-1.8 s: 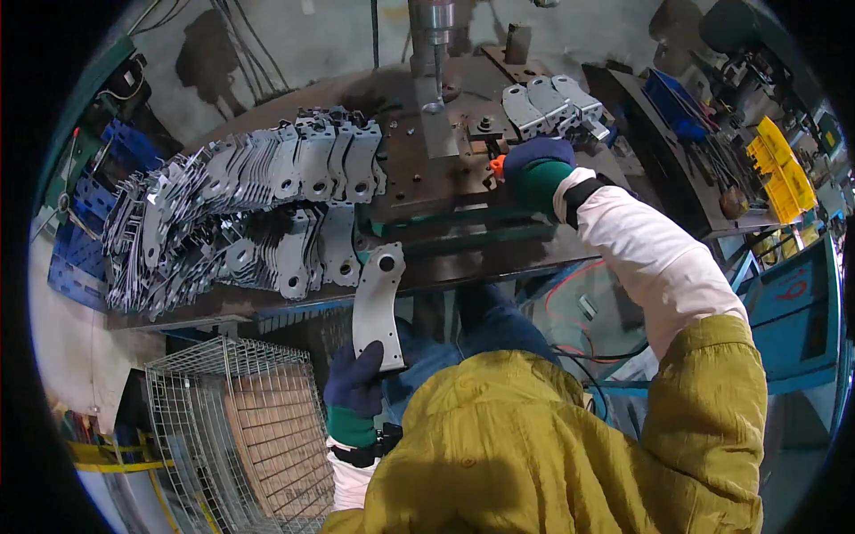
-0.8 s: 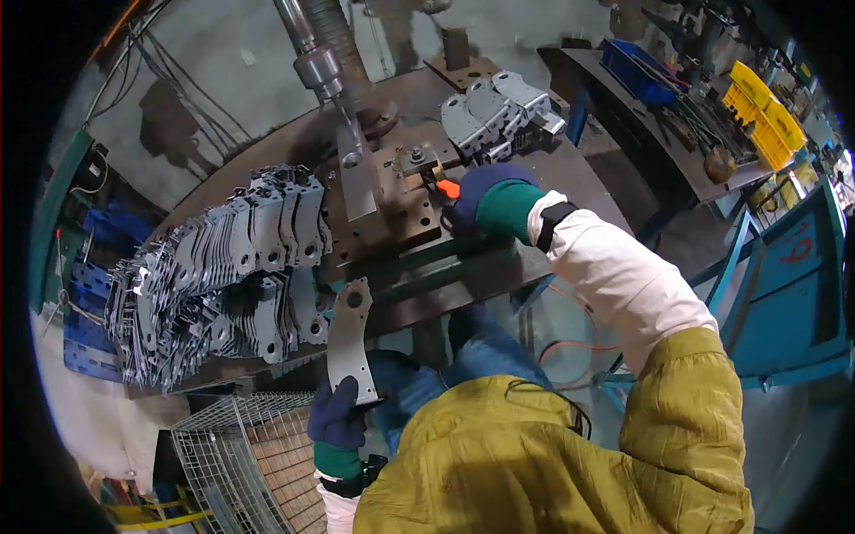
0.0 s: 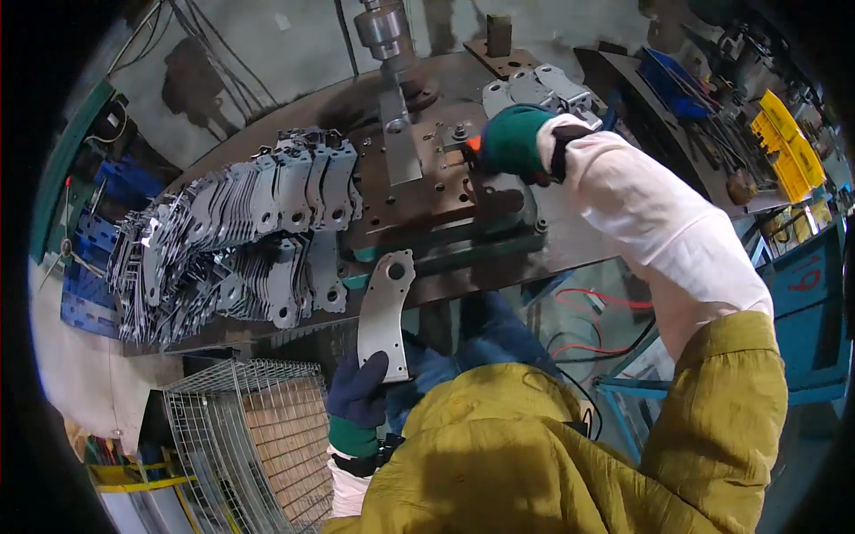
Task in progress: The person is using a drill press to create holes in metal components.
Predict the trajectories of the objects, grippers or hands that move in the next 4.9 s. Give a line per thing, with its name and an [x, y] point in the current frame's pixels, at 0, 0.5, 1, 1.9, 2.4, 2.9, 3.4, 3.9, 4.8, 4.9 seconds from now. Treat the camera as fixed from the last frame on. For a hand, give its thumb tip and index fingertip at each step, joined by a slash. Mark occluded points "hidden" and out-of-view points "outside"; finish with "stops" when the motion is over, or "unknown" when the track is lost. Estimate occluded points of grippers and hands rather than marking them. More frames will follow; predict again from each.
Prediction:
orange air blow gun: [476, 144] [508, 191] [504, 199] [480, 190] [457, 173] [456, 169] [456, 149] [464, 152] [502, 232] [503, 246]
curved grey metal bracket: [383, 315] [363, 320] [373, 317] [369, 316] [371, 317] [365, 317] [363, 320] [364, 321] [357, 322] [356, 320]
left hand: [382, 370]/[376, 340] [366, 368]/[365, 346] [377, 364]/[381, 346] [375, 377]/[374, 345] [370, 365]/[363, 340] [365, 364]/[358, 340] stops
right hand: [497, 176]/[490, 170] [508, 210]/[524, 200] [511, 222]/[520, 208] [482, 217]/[491, 209] [467, 194]/[478, 187] [469, 192]/[478, 182] [465, 181]/[475, 170] [470, 180]/[483, 172] [501, 241]/[513, 234] [502, 258]/[514, 248]

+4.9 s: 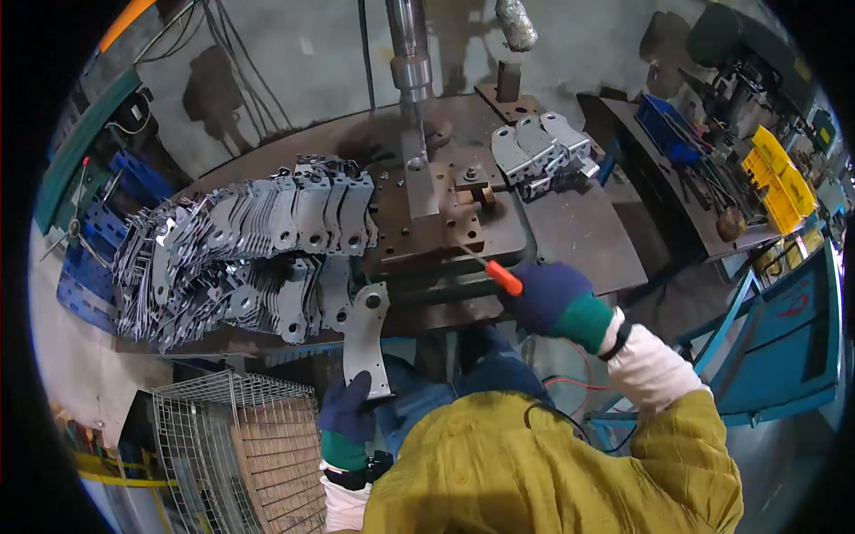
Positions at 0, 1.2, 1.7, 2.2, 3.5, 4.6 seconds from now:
orange air blow gun: [506, 279] [544, 137] [555, 161] [604, 325] [407, 203] [389, 210]
curved grey metal bracket: [365, 339] [370, 338] [349, 339] [373, 321] [332, 350] [308, 357]
left hand: [366, 382]/[368, 357] [367, 378]/[371, 357] [348, 382]/[350, 364] [373, 370]/[376, 344] [338, 389]/[340, 364] [313, 391]/[312, 372]
right hand: [505, 289]/[516, 281] [546, 168]/[538, 157] [546, 179]/[548, 191] [594, 332]/[607, 338] [406, 233]/[395, 234] [385, 193]/[370, 203]

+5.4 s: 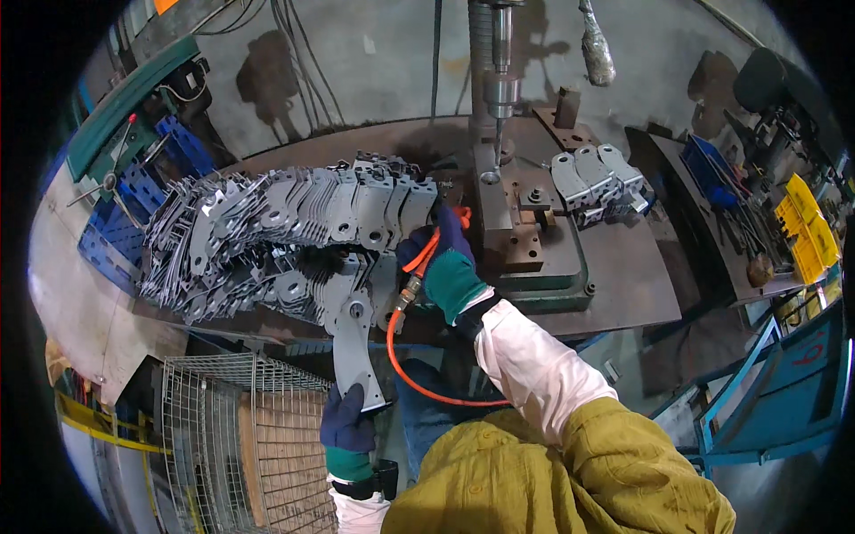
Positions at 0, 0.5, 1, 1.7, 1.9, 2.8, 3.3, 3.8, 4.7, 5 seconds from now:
orange air blow gun: [457, 220] [467, 231] [465, 227] [467, 223] [462, 222] [465, 223] [456, 228] [454, 225] [586, 265] [570, 267]
curved grey metal bracket: [353, 351] [351, 351] [354, 352] [353, 354] [350, 355] [352, 355] [352, 357] [351, 356] [376, 342] [373, 347]
left hand: [357, 393]/[349, 371] [357, 400]/[351, 377] [354, 391]/[354, 370] [351, 393]/[354, 371] [352, 395]/[355, 375] [352, 394]/[352, 370] [353, 395]/[353, 370] [354, 394]/[352, 370] [375, 384]/[373, 357] [376, 395]/[376, 367]
right hand: [448, 208]/[431, 216] [452, 218]/[434, 225] [457, 215]/[435, 219] [456, 210]/[436, 219] [448, 211]/[430, 225] [456, 211]/[433, 223] [448, 216]/[428, 229] [438, 219]/[423, 232] [579, 287]/[565, 284] [566, 276]/[553, 288]

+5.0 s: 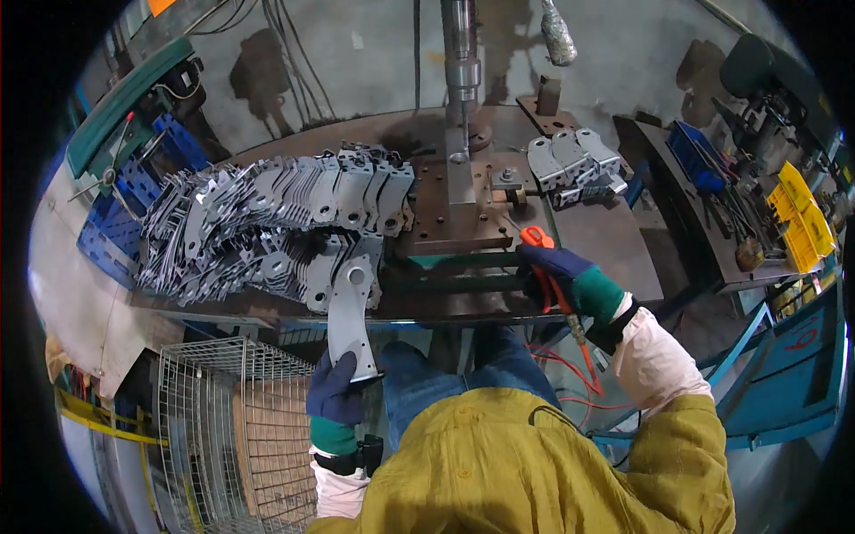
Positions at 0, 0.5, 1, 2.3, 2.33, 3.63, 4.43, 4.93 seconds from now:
orange air blow gun: [538, 242] [533, 229] [531, 234] [522, 212] [525, 210] [640, 266] [536, 177] [526, 182]
curved grey metal bracket: [347, 318] [353, 319] [354, 322] [355, 324] [355, 323] [315, 308] [360, 293] [362, 297]
left hand: [349, 363]/[351, 338] [353, 361]/[353, 338] [353, 361]/[358, 340] [352, 362]/[357, 340] [352, 361]/[357, 340] [317, 347]/[318, 321] [360, 333]/[364, 310] [361, 345]/[355, 321]
right hand: [533, 249]/[523, 263] [526, 233]/[517, 248] [525, 241]/[518, 252] [515, 222]/[506, 231] [517, 221]/[507, 232] [624, 282]/[616, 290] [525, 187]/[522, 216] [515, 191]/[511, 219]

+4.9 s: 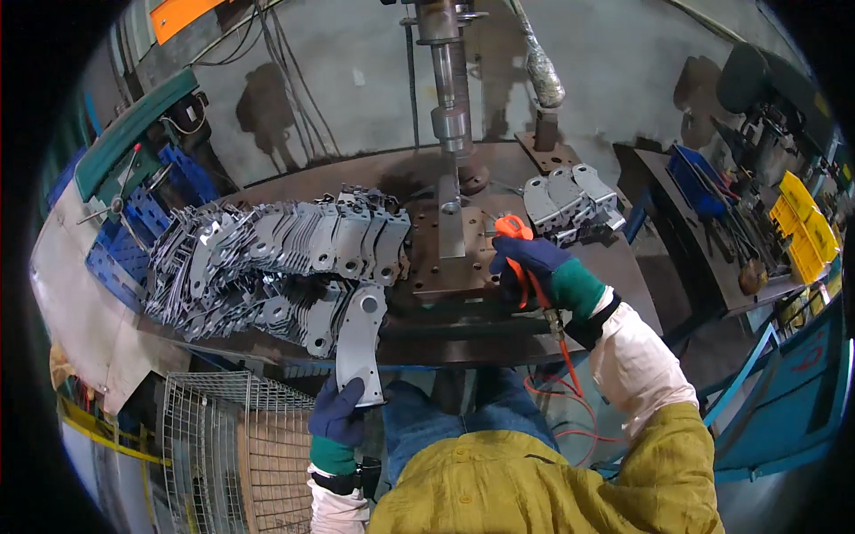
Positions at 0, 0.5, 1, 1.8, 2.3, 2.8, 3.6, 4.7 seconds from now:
orange air blow gun: [514, 232] [514, 246] [714, 394] [538, 288] [466, 208] [745, 412] [711, 457] hidden
curved grey metal bracket: [358, 344] [358, 345] [352, 317] [370, 317] [352, 331] [387, 301] [419, 256] [440, 237]
left hand: [358, 390]/[352, 367] [354, 383]/[356, 362] [342, 351]/[347, 336] [379, 373]/[372, 350] [360, 381]/[354, 356] [371, 348]/[373, 329] [404, 313]/[422, 283] [438, 250]/[451, 262]
right hand: [505, 241]/[502, 268] [509, 261]/[508, 282] [700, 382]/[702, 384] [525, 308]/[528, 306] [462, 229]/[480, 245] [726, 403]/[733, 400] [658, 445]/[675, 445] [540, 47]/[530, 28]

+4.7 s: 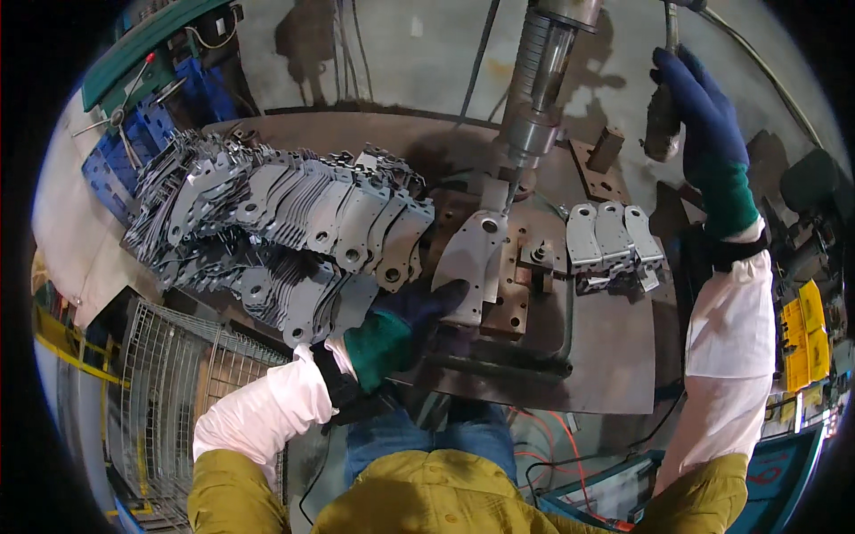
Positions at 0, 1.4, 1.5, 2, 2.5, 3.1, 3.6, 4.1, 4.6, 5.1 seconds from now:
drill press feed lever with wrapped grip: [664, 117] [655, 96] [655, 93] [657, 90] [658, 86] [658, 83] [661, 82] [662, 81] [661, 81] [661, 101]
left hand: [463, 286]/[471, 294] [464, 295]/[474, 295] [463, 297]/[472, 298] [467, 302]/[464, 289] [479, 303]/[475, 294] [473, 343]/[467, 299] [467, 300]/[467, 315] [476, 310]/[467, 310] [467, 311]/[465, 302] [462, 309]/[462, 290]
right hand: [672, 83]/[663, 53] [633, 50]/[634, 63] [640, 48]/[633, 61] [638, 48]/[639, 59] [642, 42]/[638, 58] [643, 42]/[638, 57] [635, 45]/[642, 49] [648, 45]/[645, 51] [646, 40]/[642, 54] [643, 55]/[641, 79]

